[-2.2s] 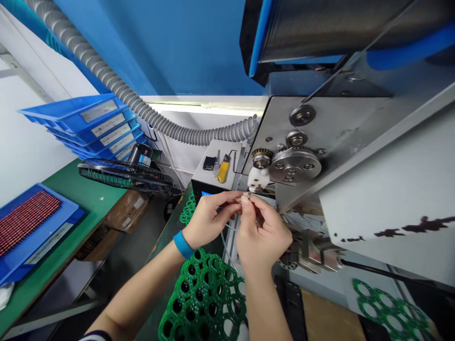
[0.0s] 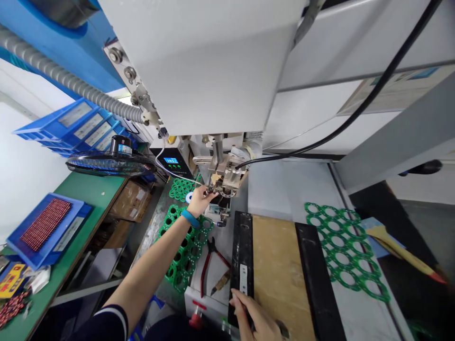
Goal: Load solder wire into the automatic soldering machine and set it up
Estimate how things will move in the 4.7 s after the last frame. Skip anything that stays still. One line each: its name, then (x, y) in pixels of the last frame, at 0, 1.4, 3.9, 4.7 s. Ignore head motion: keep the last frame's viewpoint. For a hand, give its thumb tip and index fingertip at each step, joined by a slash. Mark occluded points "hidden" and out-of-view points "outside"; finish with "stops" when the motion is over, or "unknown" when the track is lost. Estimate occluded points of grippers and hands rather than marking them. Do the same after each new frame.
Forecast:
small metal wire-feed nozzle: (210, 191) (213, 193) (208, 189) (165, 271)
left hand: (220, 194)/(215, 196) (224, 195)/(218, 192) (221, 196)/(211, 185) (165, 272)/(165, 271)
right hand: (237, 302)/(230, 293) (237, 319)/(227, 308) (221, 334)/(214, 324) outside

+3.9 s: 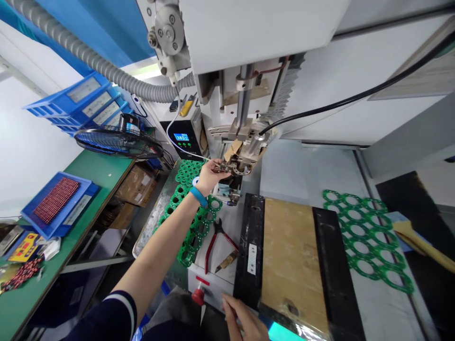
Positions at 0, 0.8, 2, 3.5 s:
small metal wire-feed nozzle: (220, 167) (173, 242) outside outside
left hand: (233, 175)/(223, 164) (172, 242)/(173, 243) outside outside
right hand: (226, 307)/(219, 297) (221, 335)/(217, 329) outside outside

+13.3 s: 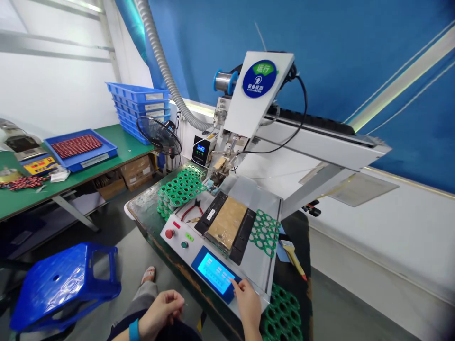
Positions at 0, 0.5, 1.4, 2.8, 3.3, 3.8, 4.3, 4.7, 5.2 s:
tape-wrapped blade: (193, 220) (193, 220) (193, 220) (174, 206) (210, 214) (231, 226) (241, 228) (239, 227) (238, 226)
small metal wire-feed nozzle: hidden (182, 292) (186, 234) (165, 199) (194, 209) (220, 216) (232, 221) (235, 219) (233, 215)
left hand: (187, 298)/(182, 305) (186, 293)/(181, 294) (184, 233)/(188, 236) (164, 201)/(164, 202) (194, 209)/(193, 213) (221, 214)/(218, 220) (228, 225)/(233, 223) (230, 225)/(235, 220) (231, 220)/(235, 216)
right hand: (232, 278)/(239, 293) (213, 283)/(207, 293) (188, 230)/(186, 239) (172, 209)/(172, 207) (207, 218)/(206, 213) (229, 229)/(228, 224) (242, 231)/(240, 227) (243, 227)/(240, 224) (241, 225)/(238, 221)

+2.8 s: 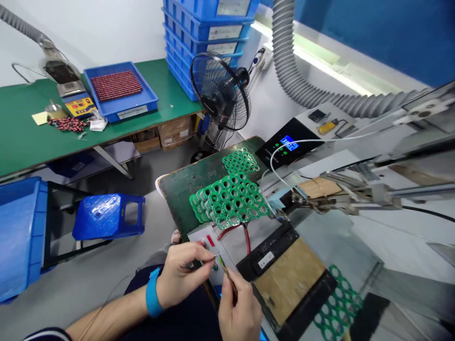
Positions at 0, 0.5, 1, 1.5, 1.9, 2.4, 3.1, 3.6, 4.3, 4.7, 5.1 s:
tape-wrapped blade: (227, 273) (299, 333) outside outside outside outside outside outside outside outside outside
small metal wire-feed nozzle: (215, 257) (274, 324) outside outside outside outside outside outside outside outside outside
left hand: (213, 261)/(214, 264) (275, 326)/(269, 328) outside outside outside outside outside outside outside outside outside
right hand: (225, 283)/(225, 273) (290, 338)/(291, 328) outside outside outside outside outside outside outside outside outside

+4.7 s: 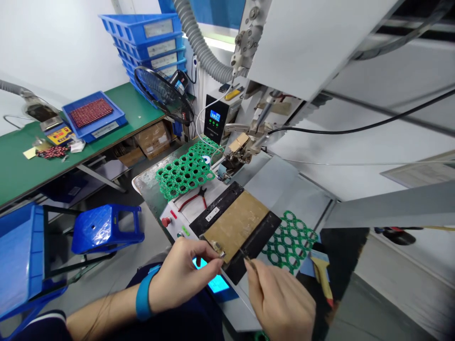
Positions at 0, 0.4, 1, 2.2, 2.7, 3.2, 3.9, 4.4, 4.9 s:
tape-wrapped blade: (248, 260) (228, 268) (237, 260) (231, 262) (229, 266) (230, 262) (236, 264) (236, 252) (225, 257)
small metal wire-feed nozzle: (222, 256) (219, 254) (219, 250) (223, 250) (222, 251) (222, 249) (219, 249) (218, 246) (216, 244)
left hand: (220, 261)/(220, 272) (213, 257)/(214, 269) (217, 257)/(216, 270) (224, 246)/(222, 267) (221, 248)/(216, 271) (222, 244)/(221, 267) (218, 247)/(217, 271) (221, 249)/(208, 272) (217, 248)/(206, 267)
right hand: (241, 265)/(245, 264) (231, 268)/(234, 266) (237, 260)/(239, 260) (237, 259)/(238, 259) (234, 263)/(234, 262) (231, 265)/(229, 263) (234, 259)/(233, 259) (237, 253)/(235, 256) (233, 250)/(229, 255)

